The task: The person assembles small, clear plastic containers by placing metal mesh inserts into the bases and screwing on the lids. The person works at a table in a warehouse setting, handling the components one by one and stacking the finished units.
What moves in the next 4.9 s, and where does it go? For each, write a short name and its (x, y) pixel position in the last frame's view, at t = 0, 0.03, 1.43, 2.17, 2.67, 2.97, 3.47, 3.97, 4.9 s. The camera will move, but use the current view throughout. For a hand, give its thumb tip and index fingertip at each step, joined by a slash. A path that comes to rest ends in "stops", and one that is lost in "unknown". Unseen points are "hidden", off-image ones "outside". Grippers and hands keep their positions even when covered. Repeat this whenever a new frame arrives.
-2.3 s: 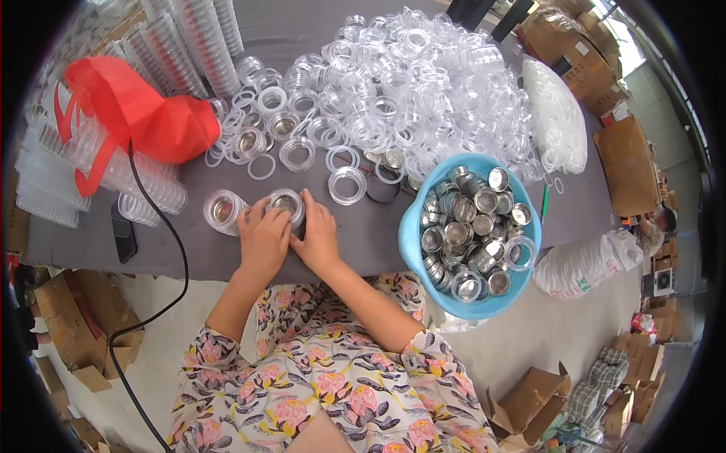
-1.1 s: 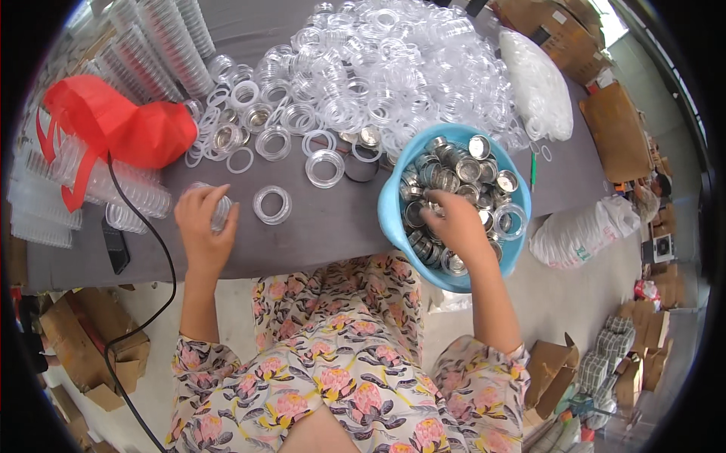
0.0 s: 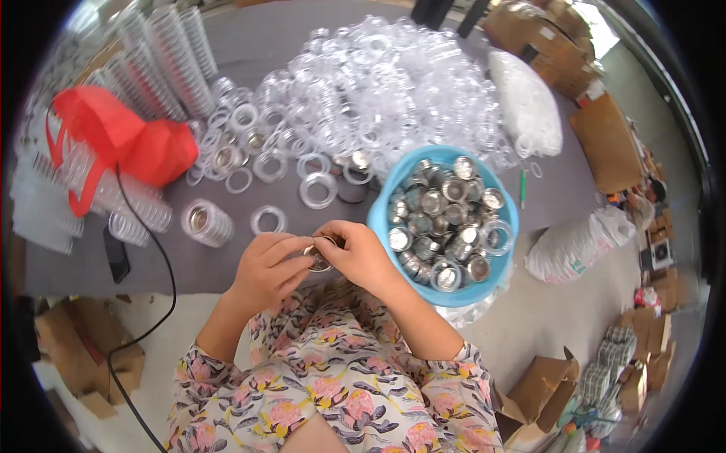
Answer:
clear plastic ring base: (268, 221) (268, 221) (194, 213) stops
round metal mesh insert: (319, 258) (314, 264) (194, 214) stops
round metal mesh insert: (328, 243) (323, 249) (313, 251) (237, 312) (103, 239) (123, 222) (122, 223) (125, 224) (234, 301)
short stack of clear plastic rings: (128, 228) (128, 228) (128, 228) (128, 228) (128, 228) (128, 228) (128, 229) (128, 229) (240, 308)
left hand: (299, 266)/(309, 252) (298, 272)/(306, 260) (202, 230)/(201, 218) (228, 315)/(229, 308) (114, 250)/(109, 246) (132, 231)/(126, 223) (146, 240)/(128, 219) (156, 229)/(116, 223) (274, 332)/(216, 296)
right hand: (316, 239)/(316, 238) (311, 245)/(310, 247) (308, 228)/(304, 233) (265, 265)/(260, 261) (285, 256)/(277, 258) (287, 257)/(279, 260) (286, 255)/(278, 260) (295, 254)/(288, 257) (281, 266)/(275, 256)

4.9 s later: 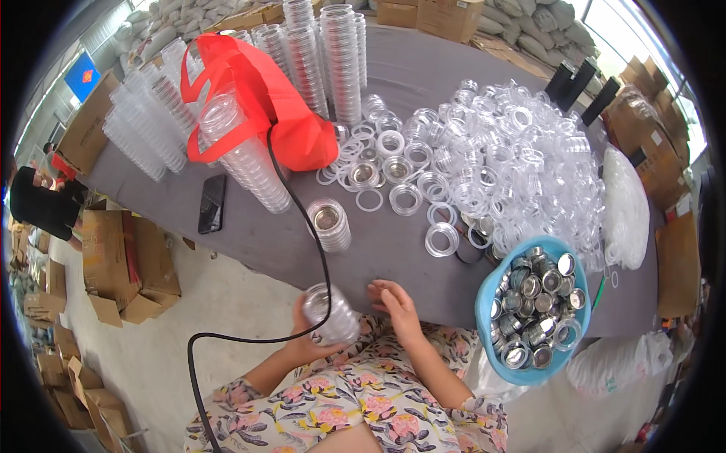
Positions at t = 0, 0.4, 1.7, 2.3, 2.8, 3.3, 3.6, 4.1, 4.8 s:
round metal mesh insert: (321, 305) (400, 265) (342, 197) (323, 213) stops
short stack of clear plastic rings: (330, 315) (402, 270) (401, 253) (401, 253) (401, 253) (401, 253) (401, 253) (400, 252) (391, 249)
round metal mesh insert: hidden hidden hidden hidden (512, 280) (452, 252) (387, 247) (387, 240) (383, 240)
round metal mesh insert: hidden hidden hidden hidden hidden hidden hidden (511, 299) (417, 231)
left hand: (343, 346)/(306, 293) (397, 291)/(394, 254) (335, 219)/(335, 204) (328, 229)/(330, 211) (493, 292)/(510, 279) (439, 267)/(447, 261) (384, 264)/(392, 252) (385, 257)/(392, 248) (386, 255)/(387, 242)
right hand: (380, 292)/(376, 281) (384, 288)/(413, 243) (486, 312)/(488, 309) (497, 312)/(502, 308) (511, 300)/(515, 294) (482, 329)/(481, 310) (482, 327)/(481, 311) (507, 299)/(507, 298) (420, 246)/(416, 243)

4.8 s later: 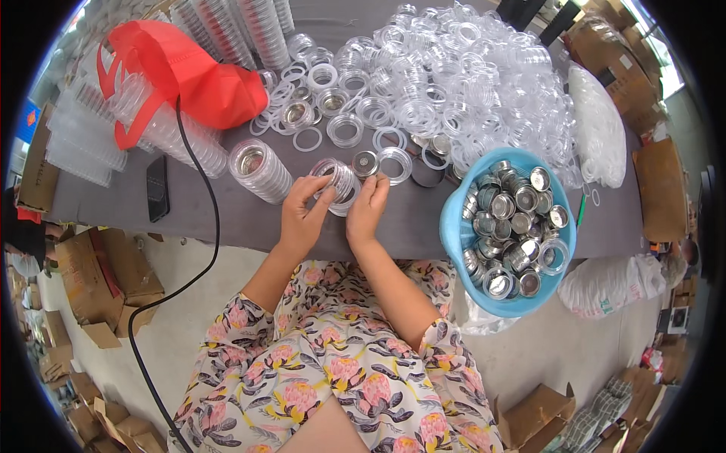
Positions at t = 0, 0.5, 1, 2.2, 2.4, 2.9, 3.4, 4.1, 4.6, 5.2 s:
short stack of clear plastic rings: (337, 187) (341, 195) (342, 194) (345, 195) (345, 195) (345, 195) (345, 195) (343, 195) (344, 203) (350, 210)
round metal mesh insert: (329, 179) (247, 152) (246, 155) hidden hidden hidden hidden hidden hidden hidden
round metal mesh insert: (365, 163) (360, 170) (342, 192) (240, 146) stops
round metal mesh insert: hidden hidden hidden hidden hidden hidden (377, 226) (340, 196) (336, 197) (339, 204)
round metal mesh insert: hidden hidden hidden hidden hidden (474, 217) (393, 216) (382, 207) (373, 193) (383, 187)
left hand: (332, 194)/(332, 180) (253, 174)/(256, 155) (331, 216)/(340, 197) (242, 168)/(241, 149) (242, 166)/(242, 141) (300, 195)/(305, 172) (374, 243)/(383, 205) (344, 216)/(347, 205) (336, 211)/(340, 201) (339, 219)/(341, 210)
right hand: (372, 179)/(367, 176) (364, 186)/(367, 182) (354, 214)/(355, 182) (350, 216)/(374, 178) (423, 231)/(424, 214) (466, 225)/(475, 215) (385, 215)/(387, 225) (378, 207)/(374, 212) (371, 202)/(370, 203) (378, 196)/(375, 192)

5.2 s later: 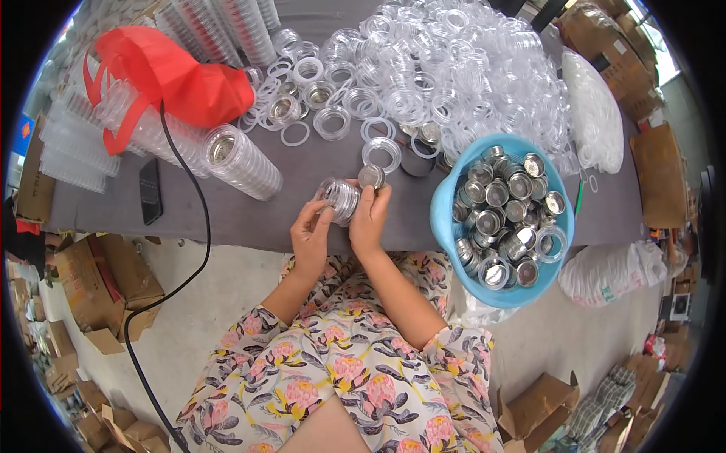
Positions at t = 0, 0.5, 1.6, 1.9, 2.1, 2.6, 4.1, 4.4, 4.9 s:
short stack of clear plastic rings: (338, 202) (340, 198) (337, 201) (337, 200) (334, 197) (334, 197) (374, 208) (375, 206) (386, 195)
round metal mesh insert: (329, 197) (301, 185) (219, 143) (219, 143) (219, 143) (226, 138) (335, 194) stops
round metal mesh insert: (371, 177) (361, 179) (337, 200) (338, 200) (334, 197) (334, 197) (374, 208) (375, 206) (386, 195)
thin white gasket ring: hidden hidden (290, 202) (290, 202) (290, 202) hidden (342, 208) (375, 198) (385, 191)
left hand: (328, 212)/(330, 203) (303, 210)/(308, 196) (333, 222)/(341, 202) (337, 221)/(346, 206) (314, 229)/(321, 209) (225, 159)/(226, 145) (325, 207)/(326, 198) (372, 219)/(378, 211) (379, 219)/(389, 207)
right hand: (367, 186)/(364, 183) (361, 192)/(367, 183) (360, 214)/(356, 193) (350, 222)/(351, 183) (355, 220)/(358, 182) (239, 185)/(255, 119) (383, 203)/(387, 195) (390, 204)/(386, 198) (402, 193)/(395, 190)

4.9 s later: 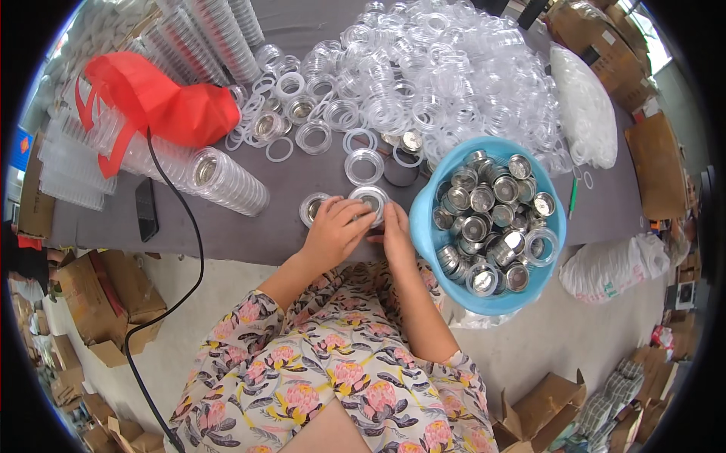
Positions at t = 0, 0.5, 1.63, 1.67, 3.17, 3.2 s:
short stack of clear plastic rings: (369, 206) (378, 194) stops
round metal mesh insert: (316, 210) (325, 214) (280, 209) (255, 203) (216, 175) (215, 173)
round metal mesh insert: (369, 206) (378, 194) stops
left hand: (363, 230)/(372, 218) (344, 221)/(340, 188) (277, 228)/(273, 210) (260, 228)/(245, 207) (221, 210)/(224, 153) (221, 210)/(226, 150)
right hand: (386, 203)/(380, 200) (373, 239)/(375, 222) (342, 216)/(340, 196) (348, 215)/(344, 197) (254, 231)/(260, 187) (253, 231)/(259, 188)

